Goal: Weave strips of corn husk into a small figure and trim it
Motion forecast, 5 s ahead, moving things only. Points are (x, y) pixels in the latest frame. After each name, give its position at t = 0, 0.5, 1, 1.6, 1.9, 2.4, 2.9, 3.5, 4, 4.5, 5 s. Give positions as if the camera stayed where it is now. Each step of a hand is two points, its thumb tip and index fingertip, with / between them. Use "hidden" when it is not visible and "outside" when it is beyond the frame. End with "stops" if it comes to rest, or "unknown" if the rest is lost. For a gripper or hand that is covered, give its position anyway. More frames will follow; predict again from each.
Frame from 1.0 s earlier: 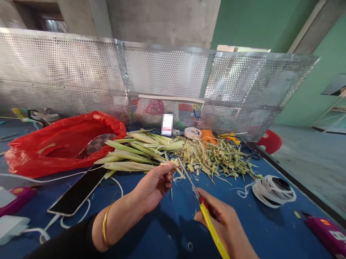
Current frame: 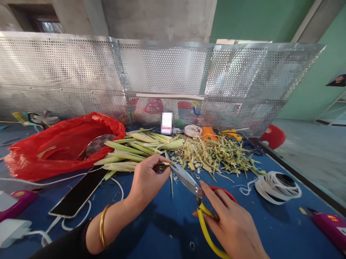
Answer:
scissors with yellow and red handles: (201, 197) (202, 197) (202, 198) (208, 195) (207, 192) (205, 195) (205, 195) (205, 196) (211, 196) (208, 198) (206, 203)
small woven corn husk figure: (167, 166) (168, 168) (168, 166) (171, 166) (171, 166) (172, 172) (172, 174) (173, 173) (172, 167) (168, 161) (165, 158)
left hand: (167, 168)/(171, 164) (167, 169)/(171, 166) (169, 170)/(169, 162) (174, 165)/(171, 164) (169, 161)/(168, 164) (170, 165)/(172, 168) (171, 165)/(172, 170) (172, 166)/(172, 169) (169, 164)/(170, 163) (166, 161)/(166, 158) (164, 158)/(164, 156)
right hand: (202, 209)/(200, 182) (207, 209)/(202, 182) (210, 210)/(201, 184) (203, 206)/(206, 179) (205, 202)/(206, 178) (210, 203)/(205, 179) (209, 205)/(205, 181) (210, 207)/(205, 184) (206, 201)/(203, 184) (207, 204)/(196, 190) (204, 212)/(195, 196)

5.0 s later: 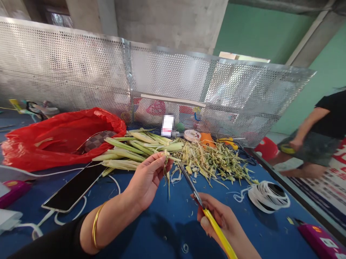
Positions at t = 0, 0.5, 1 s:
small woven corn husk figure: (167, 159) (172, 165) (172, 165)
left hand: (165, 158)/(165, 156) (171, 165)/(171, 163) (171, 165)/(171, 163)

